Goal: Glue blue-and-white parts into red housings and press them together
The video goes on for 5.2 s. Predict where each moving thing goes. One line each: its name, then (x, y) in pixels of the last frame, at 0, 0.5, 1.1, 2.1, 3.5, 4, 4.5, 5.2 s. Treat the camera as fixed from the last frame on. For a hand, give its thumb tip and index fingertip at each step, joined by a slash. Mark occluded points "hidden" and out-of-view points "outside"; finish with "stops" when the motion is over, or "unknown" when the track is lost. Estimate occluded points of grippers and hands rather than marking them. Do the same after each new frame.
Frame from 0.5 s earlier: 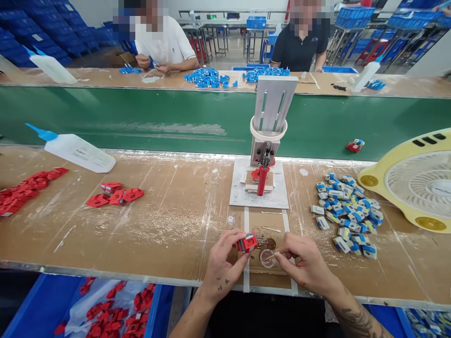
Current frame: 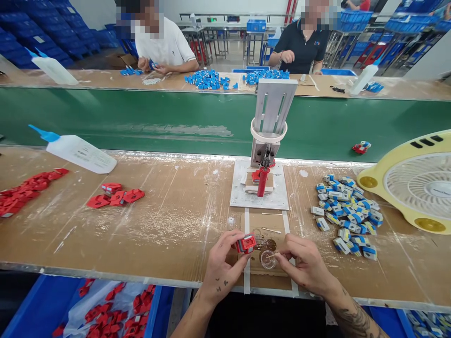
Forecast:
wooden glue stick: (275, 254) (270, 245) (275, 241) (269, 255) stops
red press lever: (262, 182) (262, 182) (262, 182) (262, 182) (262, 182) (262, 182) (282, 154) (269, 191)
red housing: (246, 244) (260, 252) (256, 248) (252, 247) (265, 233) (258, 225) (240, 180) (254, 177)
blue-and-white part: (322, 223) (322, 223) (322, 223) (320, 229) (277, 236) (275, 227) hidden hidden
left hand: (244, 249)/(248, 237) (261, 257)/(260, 245) (256, 254)/(256, 242) (254, 254)/(252, 235) (273, 238)/(268, 222) (256, 231)/(254, 210) (245, 186)/(243, 178) (257, 182)/(259, 175)
right hand: (277, 252)/(280, 265) (282, 236)/(280, 248) (284, 241)/(281, 250) (311, 229)/(304, 224) (272, 234)/(267, 223) (272, 210)/(269, 213) (276, 138)/(280, 175) (257, 193)/(265, 204)

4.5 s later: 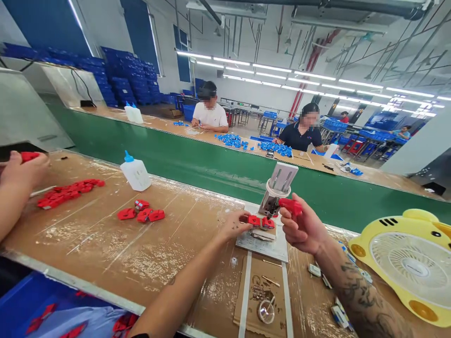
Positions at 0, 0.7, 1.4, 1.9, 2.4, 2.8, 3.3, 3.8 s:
wooden glue stick: (270, 304) (270, 304) (270, 304) (270, 304) (273, 309) (274, 307) (280, 305) (286, 299)
red press lever: (290, 206) (276, 235) (271, 226) stops
red housing: (253, 221) (263, 222) stops
red housing: hidden hidden hidden hidden (198, 257) (195, 265) (238, 287) (254, 292)
red housing: (156, 215) (156, 215) (157, 217) (193, 235) (230, 259) stops
left hand: (254, 228)/(253, 220) (264, 228)/(266, 221) (160, 198)/(150, 202) (189, 222)/(189, 221) (196, 260)/(203, 249) (200, 263)/(195, 258) (239, 294)/(239, 276) (257, 304)/(254, 283)
right hand: (287, 195)/(287, 220) (265, 235)/(271, 247) (295, 251)/(292, 243) (295, 275)/(288, 276) (271, 300)/(267, 313) (275, 301)/(272, 311) (286, 300)/(282, 311) (297, 290)/(293, 305)

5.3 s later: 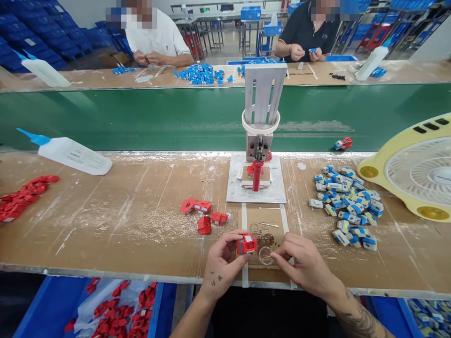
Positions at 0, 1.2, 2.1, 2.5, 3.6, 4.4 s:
red housing: (247, 245) (256, 250) (237, 240) (240, 240) (251, 240) (255, 251)
blue-and-white part: (316, 203) (316, 203) (316, 203) (307, 208) (265, 238) (266, 244)
left hand: (248, 253)/(243, 241) (262, 259)/(252, 247) (239, 245)/(234, 235) (241, 247)/(239, 228) (259, 248)/(255, 232) (256, 254)/(258, 234)
right hand: (273, 247)/(277, 263) (284, 242)/(282, 254) (295, 215)/(291, 220) (302, 210)/(299, 203) (260, 246)/(260, 239) (262, 228)/(262, 228)

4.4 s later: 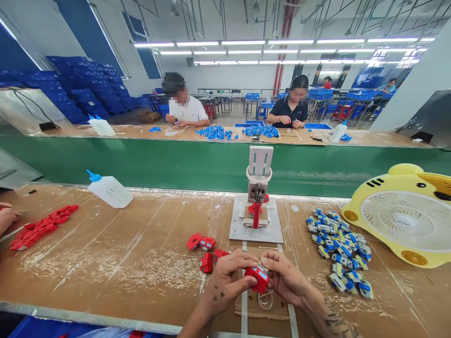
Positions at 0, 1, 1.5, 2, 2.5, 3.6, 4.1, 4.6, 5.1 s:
red press lever: (256, 215) (256, 215) (269, 196) (264, 216) (259, 220) (258, 214) stops
red housing: (256, 279) (247, 240) (239, 212) (254, 209) stops
red housing: (195, 241) (195, 241) (195, 241) (195, 241) (195, 241) (188, 251) (243, 287) (253, 287) (253, 288)
blue-and-white part: (266, 273) (259, 242) hidden hidden hidden hidden hidden hidden hidden
left hand: (257, 282)/(259, 266) (250, 247)/(246, 232) (243, 218)/(241, 209) (259, 216)/(258, 208) (255, 217)/(257, 210) (189, 248)/(190, 245) (249, 296)/(247, 276) (256, 295)/(257, 274) (258, 294)/(261, 277)
right hand: (262, 259)/(263, 263) (262, 240)/(257, 249) (258, 185)/(261, 209) (254, 210)/(263, 224) (250, 219)/(256, 226) (283, 264)/(279, 265) (273, 288)/(274, 298) (283, 279)/(284, 293) (275, 279)/(282, 298)

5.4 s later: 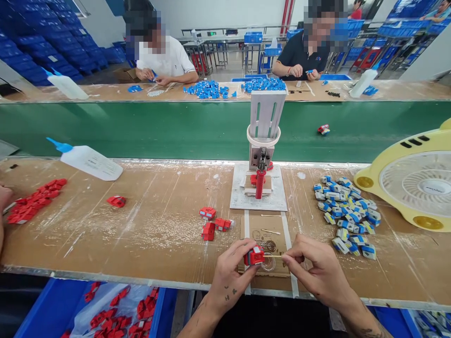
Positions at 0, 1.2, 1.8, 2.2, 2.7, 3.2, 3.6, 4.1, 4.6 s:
red press lever: (259, 184) (259, 184) (259, 184) (259, 184) (259, 184) (259, 184) (259, 184) (259, 184) (276, 158)
red housing: (254, 255) (255, 257) (245, 248) (245, 248) (268, 249) (270, 252) (275, 236) (240, 207) (244, 183)
blue-and-white part: hidden (341, 245) (341, 245) (330, 220) (304, 245) (286, 258) (288, 231) hidden hidden
left hand: (258, 261)/(261, 245) (260, 264)/(259, 249) (248, 253)/(246, 241) (246, 254)/(243, 238) (269, 258)/(265, 233) (276, 264)/(272, 239) (272, 248)/(270, 215) (245, 212)/(241, 198) (250, 189)/(248, 181)
right hand: (284, 252)/(289, 269) (274, 246)/(278, 263) (275, 254)/(284, 268) (327, 218)/(323, 219) (303, 254)/(292, 231) (278, 258)/(273, 251) (284, 227)/(273, 228) (269, 192)/(267, 201) (268, 139)/(274, 176)

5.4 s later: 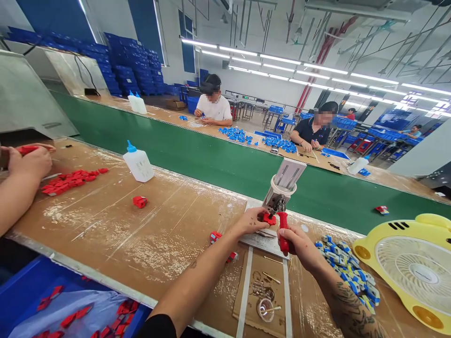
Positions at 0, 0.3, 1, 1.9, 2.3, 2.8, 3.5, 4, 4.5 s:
wooden glue stick: (273, 309) (273, 309) (273, 309) (277, 306) (288, 300) (278, 300) (281, 304) (281, 307) (277, 292)
red press lever: (283, 233) (280, 233) (275, 223) stops
red housing: (216, 237) (216, 237) (214, 239) (249, 283) (254, 291) (261, 296) (249, 289) (250, 288) (263, 299)
left hand: (269, 226)/(270, 219) (268, 226)/(270, 219) (202, 250)/(222, 242) (250, 283)/(252, 267) (256, 302)/(261, 284) (263, 310)/(270, 289) (252, 300)/(256, 281) (252, 299)/(255, 280) (268, 314)/(268, 292)
right hand: (275, 229)/(282, 241) (272, 231)/(279, 243) (290, 246)/(290, 240) (284, 301)/(275, 308) (303, 294)/(296, 306) (288, 292)/(285, 308) (290, 298)/(291, 319) (290, 298)/(293, 320) (289, 286)/(288, 302)

